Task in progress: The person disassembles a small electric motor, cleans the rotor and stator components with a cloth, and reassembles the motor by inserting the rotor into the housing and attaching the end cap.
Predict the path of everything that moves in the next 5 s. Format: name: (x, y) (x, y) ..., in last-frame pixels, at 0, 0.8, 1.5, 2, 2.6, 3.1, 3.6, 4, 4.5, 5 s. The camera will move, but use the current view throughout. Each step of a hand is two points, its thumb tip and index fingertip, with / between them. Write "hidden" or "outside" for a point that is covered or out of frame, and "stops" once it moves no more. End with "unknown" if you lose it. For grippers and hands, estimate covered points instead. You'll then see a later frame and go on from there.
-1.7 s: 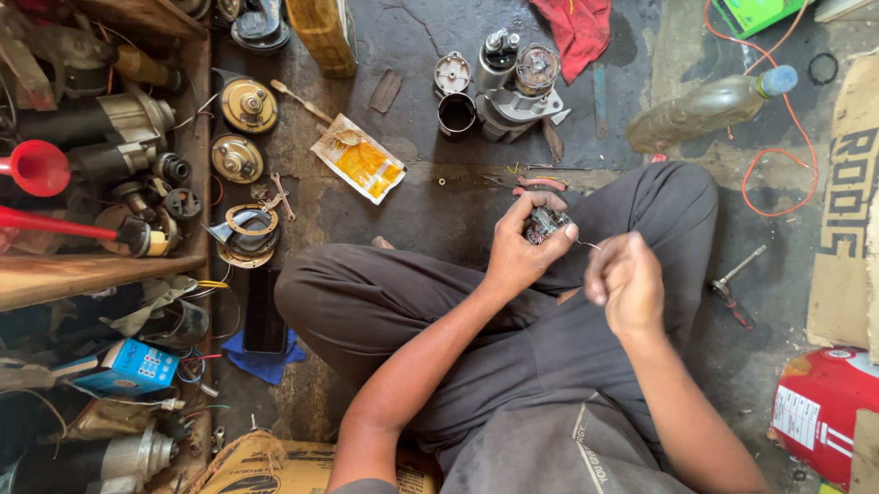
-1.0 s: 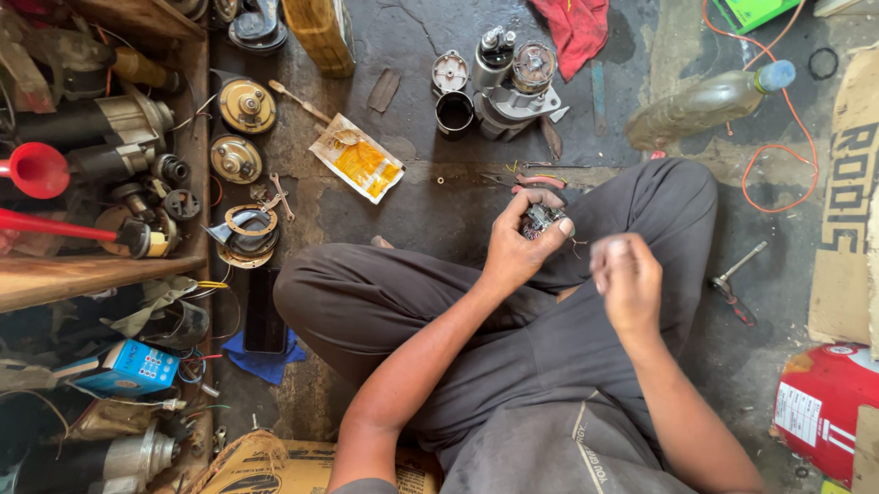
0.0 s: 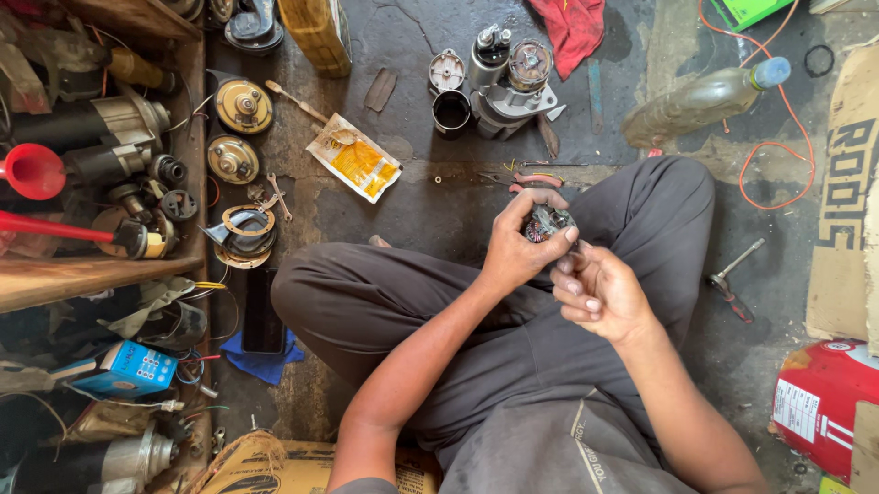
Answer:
motor rotor with brush plate: (547, 224) (543, 222) (535, 217) (539, 220) (546, 223) (544, 223) (538, 219) (484, 204) (512, 220) (538, 224)
thin piece of wire: (574, 252) (577, 244) (572, 240) (567, 243) (574, 235) (571, 235) (569, 236) (626, 241) hidden hidden
left hand: (570, 231)/(559, 204) (571, 230)/(558, 205) (561, 217)/(548, 202) (563, 222)/(550, 203) (552, 214)/(552, 202) (551, 213)/(550, 202) (545, 208)/(543, 201) (467, 169)/(485, 172) (495, 177)/(524, 188) (536, 217)/(550, 204)
right hand: (581, 254)/(577, 265) (579, 251)/(585, 240) (567, 245)/(577, 237) (556, 256)/(557, 256) (583, 233)/(588, 238) (569, 236)/(575, 229) (582, 245)/(587, 239) (633, 243)/(641, 240) (572, 228)/(580, 212) (563, 235)/(571, 228)

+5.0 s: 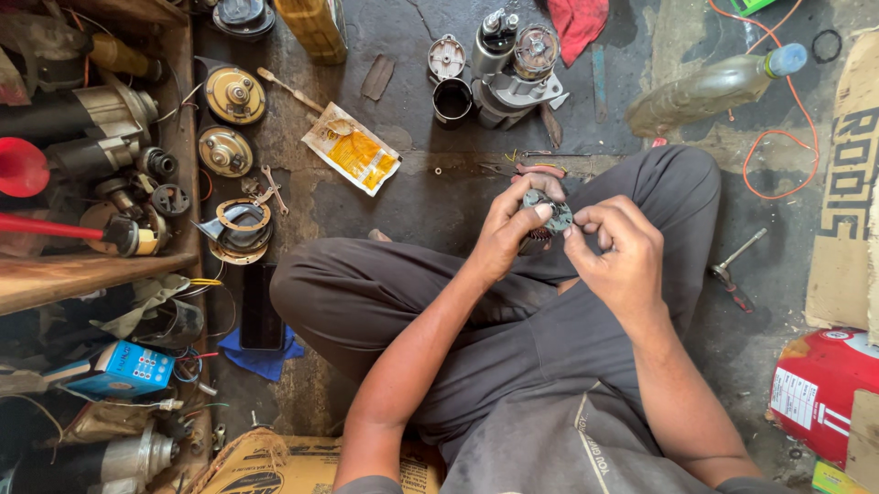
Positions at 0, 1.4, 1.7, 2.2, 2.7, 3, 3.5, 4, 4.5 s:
motor rotor with brush plate: (545, 217) (557, 252) (558, 247) (553, 238) (546, 224) (550, 230) (553, 232) (546, 223) (551, 224)
left hand: (544, 210)/(557, 196) (565, 273)/(577, 233) (555, 251)/(574, 227) (558, 252)/(569, 219) (544, 217)/(558, 210) (559, 238)/(565, 215) (565, 238)/(567, 219) (549, 219)/(560, 210) (558, 224)/(565, 212)
right hand: (570, 228)/(580, 221) (598, 252)/(583, 261) (583, 262)/(584, 255) (587, 245)/(572, 257) (581, 247)/(572, 247) (577, 245)/(572, 261) (582, 245)/(580, 252) (581, 241)/(568, 249) (578, 239)/(581, 233)

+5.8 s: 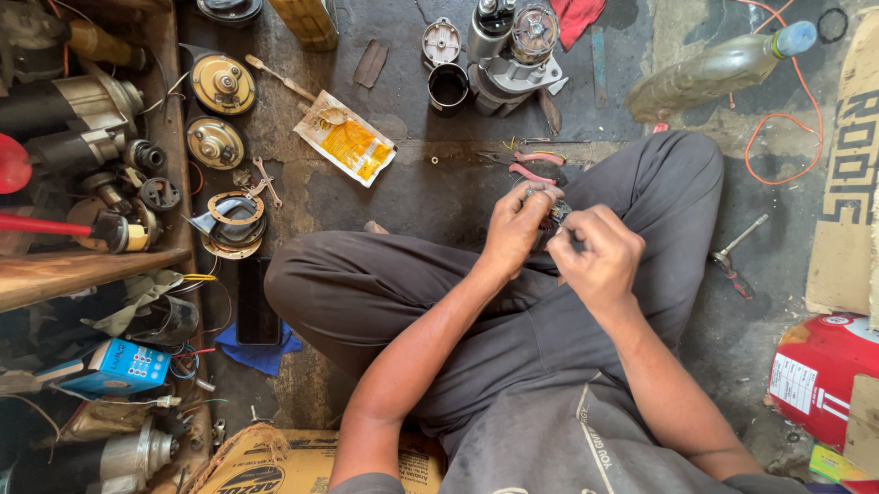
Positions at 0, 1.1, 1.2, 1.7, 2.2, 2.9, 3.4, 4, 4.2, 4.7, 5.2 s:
motor rotor with brush plate: (552, 217) (533, 215) (532, 219) (534, 213) (546, 207) (568, 208) (571, 239) (548, 259) (540, 252) (541, 243) (521, 202)
red cloth: (577, 16) (577, 16) (577, 16) (577, 16) (577, 16) (577, 16) (577, 16) (577, 16) (577, 16) (577, 16) outside
left hand: (546, 194)/(559, 194) (513, 174)/(555, 181) (512, 175)/(552, 183) (505, 174)/(547, 175) (526, 186)/(557, 157) (584, 264)/(564, 147) (583, 313)/(579, 187) (544, 308)/(577, 212) (535, 292)/(567, 205) (541, 283)/(565, 197) (527, 235)/(544, 159)
right hand: (567, 228)/(570, 224) (542, 268)/(585, 191) (538, 265)/(566, 193) (536, 254)/(558, 180) (542, 246)/(575, 176) (561, 251)/(614, 188) (579, 256)/(586, 259) (571, 277)/(596, 282) (642, 299)/(726, 233) (717, 300)/(738, 218) outside

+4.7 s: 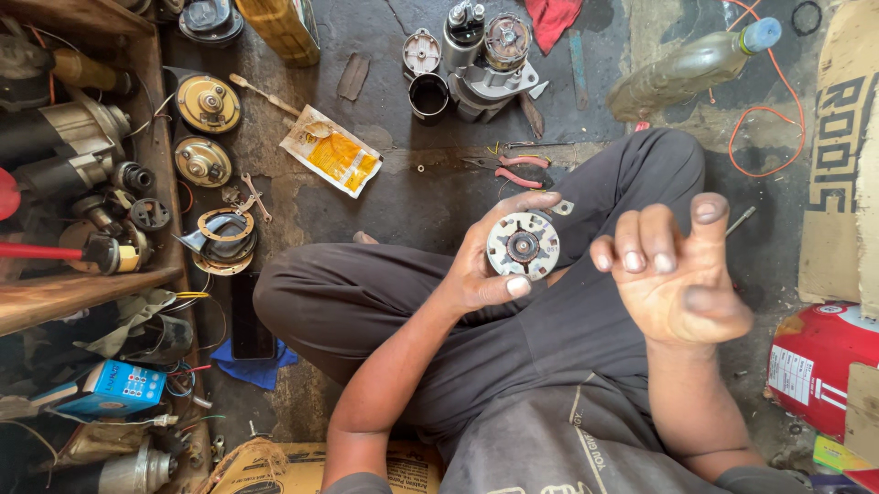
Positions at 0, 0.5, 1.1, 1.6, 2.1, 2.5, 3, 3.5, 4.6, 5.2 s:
motor rotor with brush plate: (522, 247) (500, 208) (507, 179) (430, 163) (450, 184) (428, 198) (426, 147) (428, 153) (414, 165) (500, 211)
red cloth: (552, 19) outside outside outside stops
red-handled pliers: (511, 167) (511, 167) (511, 167) (509, 165) (495, 159) stops
red test probe with orange lead: (641, 126) (641, 126) (641, 126) (641, 126) (641, 126) (641, 126) (690, 148) (745, 174) (700, 148) (700, 148)
left hand: (522, 287)/(544, 200) (506, 240)/(520, 165) (512, 205)/(526, 137) (481, 178)/(446, 114) (504, 196)/(474, 136) (484, 207)/(448, 147) (470, 159)/(442, 105) (443, 148)/(427, 91) (414, 169)/(440, 159) (525, 220)/(510, 189)
right hand: (693, 297)/(707, 214) (541, 4)/outside outside (513, 165)/(519, 128) (630, 191)/(642, 184) (595, 213)/(598, 208) (614, 236)/(617, 225) (762, 180)/(766, 167) (455, 176)/(461, 168) (533, 197)/(536, 164)

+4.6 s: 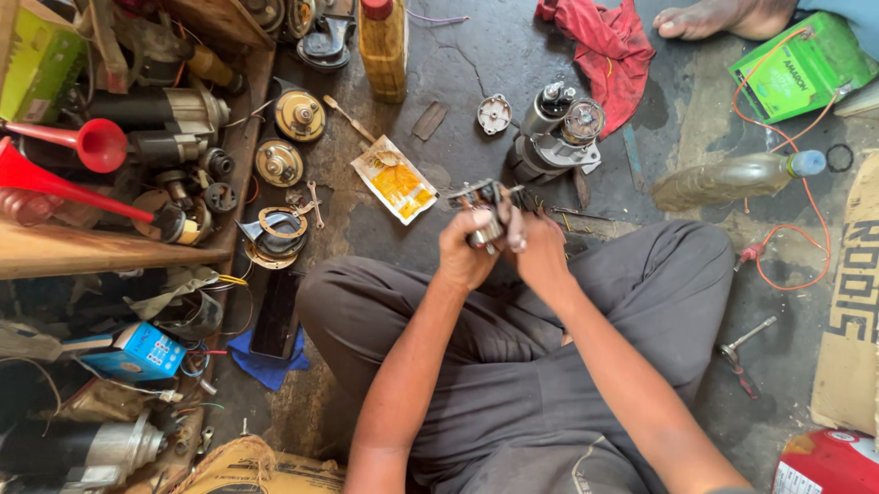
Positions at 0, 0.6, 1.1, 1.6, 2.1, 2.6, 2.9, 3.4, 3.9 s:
motor rotor with brush plate: (481, 213) (550, 271) (572, 303) (570, 276) (561, 286) (562, 292) (558, 291) (557, 296) (561, 288)
left hand: (481, 216)/(504, 213) (571, 285)/(563, 253) (585, 317)/(574, 279) (582, 280)/(574, 252) (578, 302)/(569, 266) (582, 311)/(568, 277) (581, 310)/(565, 273) (574, 319)/(566, 277) (578, 312)/(560, 268)
right hand: (505, 231)/(512, 225) (583, 265)/(590, 236) (564, 340)/(578, 271) (543, 296)/(590, 248) (534, 314)/(575, 255) (538, 322)/(573, 262) (533, 322)/(571, 263) (539, 329)/(564, 263) (547, 323)/(567, 256)

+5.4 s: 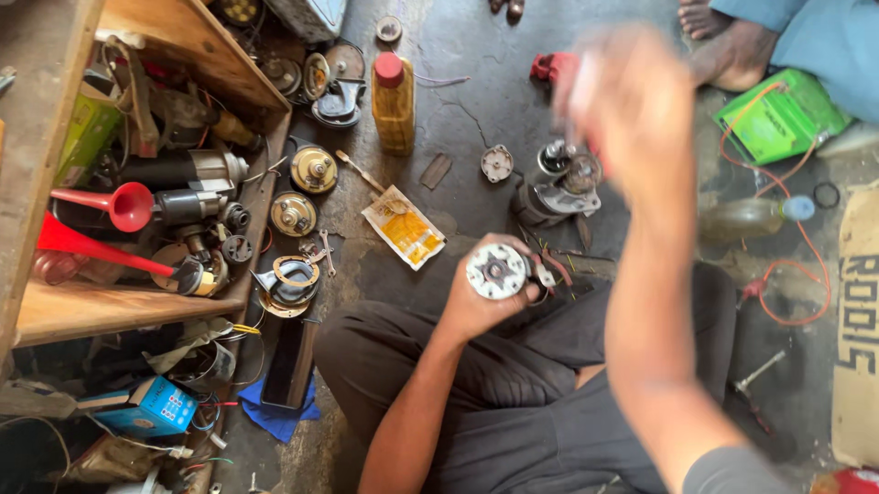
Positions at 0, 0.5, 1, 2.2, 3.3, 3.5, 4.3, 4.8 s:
motor rotor with brush plate: (497, 272) (466, 267) (536, 308) (547, 369) (572, 263) (569, 265) (584, 298) (609, 331)
black cylindrical motor housing: (535, 293) (535, 293) (574, 340) (644, 337) (573, 366) (573, 366) (593, 396) (593, 396)
long steel T-handle wrench: (577, 103) (648, 237) (547, 418) stops
left hand: (535, 292)/(524, 255) (481, 277)/(490, 271) (552, 337)/(560, 316) (535, 408)/(582, 373) (599, 269)/(599, 270) (598, 278)/(595, 276) (599, 324)/(610, 309) (597, 345)/(611, 301)
right hand: (567, 72)/(567, 61) (636, 122)/(632, 135) (585, 320)/(581, 298) (612, 338)/(645, 297) (555, 352)/(569, 337) (553, 354)/(567, 339) (660, 325)/(658, 302) (644, 311)/(583, 309)

